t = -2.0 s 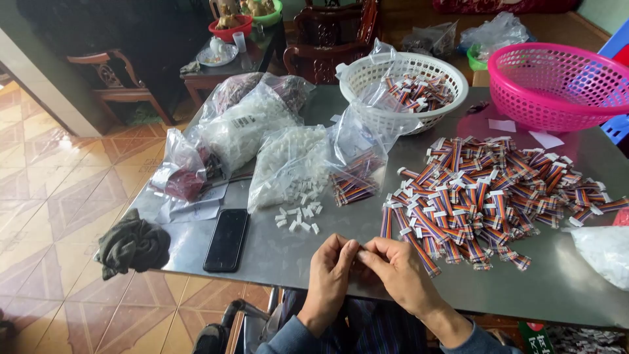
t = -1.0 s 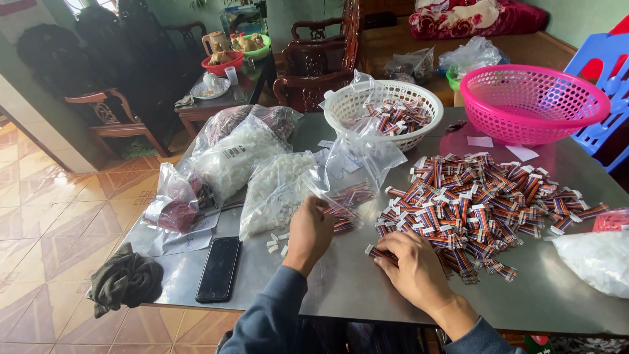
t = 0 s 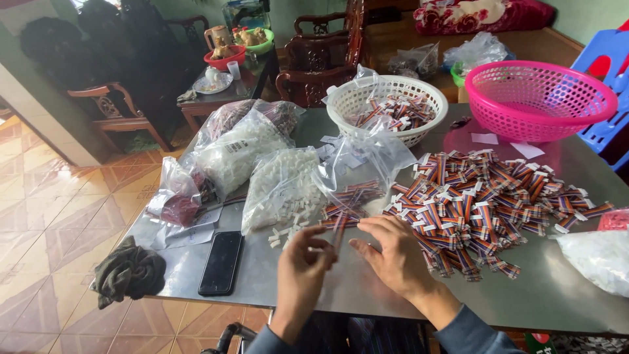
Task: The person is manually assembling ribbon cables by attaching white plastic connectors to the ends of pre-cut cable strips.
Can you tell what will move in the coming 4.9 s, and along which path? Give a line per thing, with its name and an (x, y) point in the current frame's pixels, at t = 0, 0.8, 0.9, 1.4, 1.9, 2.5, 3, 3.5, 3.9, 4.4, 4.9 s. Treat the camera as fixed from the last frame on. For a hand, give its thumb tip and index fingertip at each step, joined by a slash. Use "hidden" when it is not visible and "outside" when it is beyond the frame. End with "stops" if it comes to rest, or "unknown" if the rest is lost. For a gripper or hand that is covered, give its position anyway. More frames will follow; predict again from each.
striped ribbon cable: (338, 234) (366, 275) (366, 275) (363, 293) (364, 289) (362, 281) (367, 271) (373, 267) (370, 265) (365, 269) (366, 272)
small white plastic connector: hidden hidden hidden hidden hidden hidden hidden (331, 248) (348, 270) (351, 263) (353, 267)
left hand: (331, 249)/(328, 230) (363, 291)/(351, 265) (364, 294)/(353, 269) (359, 272)/(357, 275) (361, 272)/(354, 277) (355, 268)/(347, 274) (324, 262)/(327, 246) (329, 254)/(325, 255) (348, 260)/(348, 261) (349, 261)/(355, 257) (349, 264)/(356, 260)
right hand: (351, 244)/(359, 225) (362, 270)/(361, 271) (363, 268)/(360, 270) (350, 283)/(349, 290) (356, 282)/(351, 285) (353, 281)/(352, 281) (365, 270)/(361, 276) (367, 267)/(369, 277) (368, 268)/(369, 275) (361, 273)/(360, 275) (361, 274)/(362, 284)

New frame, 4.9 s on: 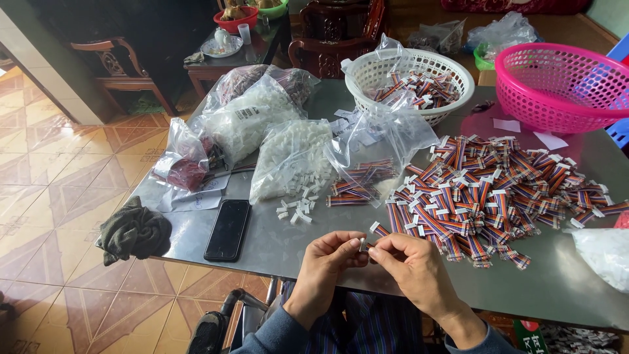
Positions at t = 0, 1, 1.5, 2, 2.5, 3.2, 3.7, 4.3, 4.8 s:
striped ribbon cable: (375, 250) (380, 253) (377, 251) (376, 252) (372, 253) (369, 252) (368, 252) (376, 269) (377, 271)
left hand: (359, 241)/(365, 238) (364, 253)/(368, 244) (360, 247)/(364, 242) (355, 247)/(363, 242) (355, 247)/(363, 243) (356, 237)/(357, 249) (357, 236)/(357, 250) (359, 240)/(353, 256) (360, 238)/(354, 254)

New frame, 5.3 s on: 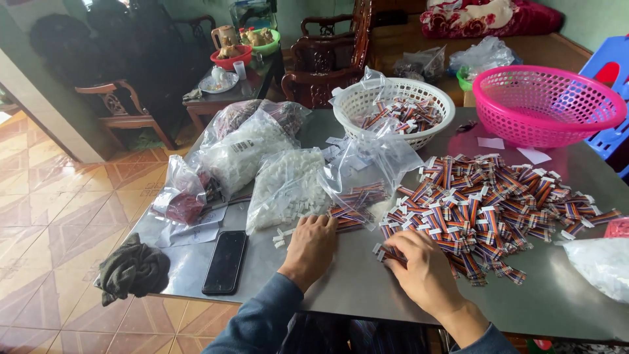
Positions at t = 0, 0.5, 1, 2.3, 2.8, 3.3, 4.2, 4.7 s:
striped ribbon cable: hidden (342, 237) (363, 254) (364, 297) (368, 290) (375, 273) (369, 270) (369, 270)
left hand: (326, 231)/(332, 234) (324, 249)/(335, 242) (360, 274)/(348, 246) (363, 274)/(355, 276) (355, 266)/(349, 274) (311, 251)/(313, 242) (348, 261)/(354, 257) (351, 264)/(357, 259)
right hand: (387, 262)/(386, 247) (388, 256)/(375, 247) (356, 275)/(353, 268) (355, 282)/(358, 293) (354, 278)/(353, 285) (367, 270)/(366, 277) (365, 273)/(363, 278) (364, 274)/(363, 281)

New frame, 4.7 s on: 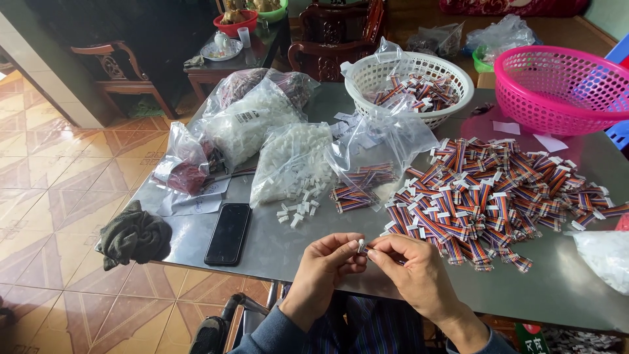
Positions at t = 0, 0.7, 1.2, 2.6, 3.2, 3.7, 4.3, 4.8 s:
left hand: (358, 243)/(364, 239) (357, 250)/(364, 241) (358, 253)/(363, 247) (357, 249)/(363, 245) (356, 245)/(361, 241) (357, 240)/(359, 249) stops

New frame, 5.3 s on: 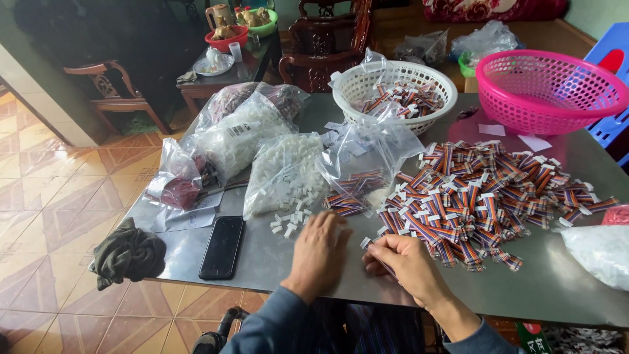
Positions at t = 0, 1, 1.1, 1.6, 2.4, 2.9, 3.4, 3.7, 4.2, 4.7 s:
striped ribbon cable: (381, 261) (391, 238) (393, 236) (380, 249) (393, 242) (386, 236) stops
small white plastic connector: (366, 243) (379, 233) (380, 233) (366, 245) (377, 236) stops
striped ribbon cable: hidden (344, 212) (343, 212) (350, 231) (349, 240) (366, 250) (368, 259) (360, 281) (368, 285) (359, 266)
left hand: (349, 230)/(346, 226) (331, 211)/(338, 205) (328, 209)/(340, 201) (343, 248)/(357, 253) (349, 256)/(341, 255) (364, 265)/(346, 262) (363, 280)/(350, 268) (358, 256)/(354, 261) (361, 260)/(358, 263) (346, 250)/(342, 262)
right hand: (369, 247)/(364, 258) (386, 239)/(386, 253) (385, 238)/(388, 252) (373, 249)/(373, 262) (375, 245)/(382, 231) (357, 261)/(356, 264) (361, 257)/(362, 261) (350, 269)/(344, 267) (354, 270)/(356, 277) (349, 261)/(344, 261)

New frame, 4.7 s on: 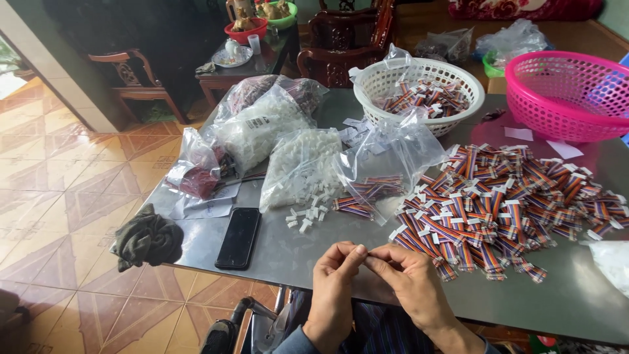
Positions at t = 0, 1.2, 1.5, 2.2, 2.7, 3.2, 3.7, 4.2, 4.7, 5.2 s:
striped ribbon cable: (375, 265) (384, 252) (382, 254) (384, 255) (384, 260) (385, 262) (386, 262) (387, 261) (385, 256) (382, 260)
left hand: (364, 249)/(359, 260) (365, 247)/(365, 248) (363, 245)/(369, 237) (365, 246)/(374, 243) (366, 252)/(374, 245) (369, 256)/(373, 246) (367, 258)/(375, 250) (367, 257)/(374, 249) (368, 253)/(373, 248) (365, 256)/(369, 252)
right hand: (366, 260)/(360, 259) (384, 255)/(382, 262) (380, 257)/(376, 262) (379, 256)/(382, 268) (379, 258)/(383, 277) (378, 259)/(381, 270) (379, 261)/(380, 270) (380, 260)/(384, 272) (379, 259)/(379, 268) (371, 264)/(373, 274)

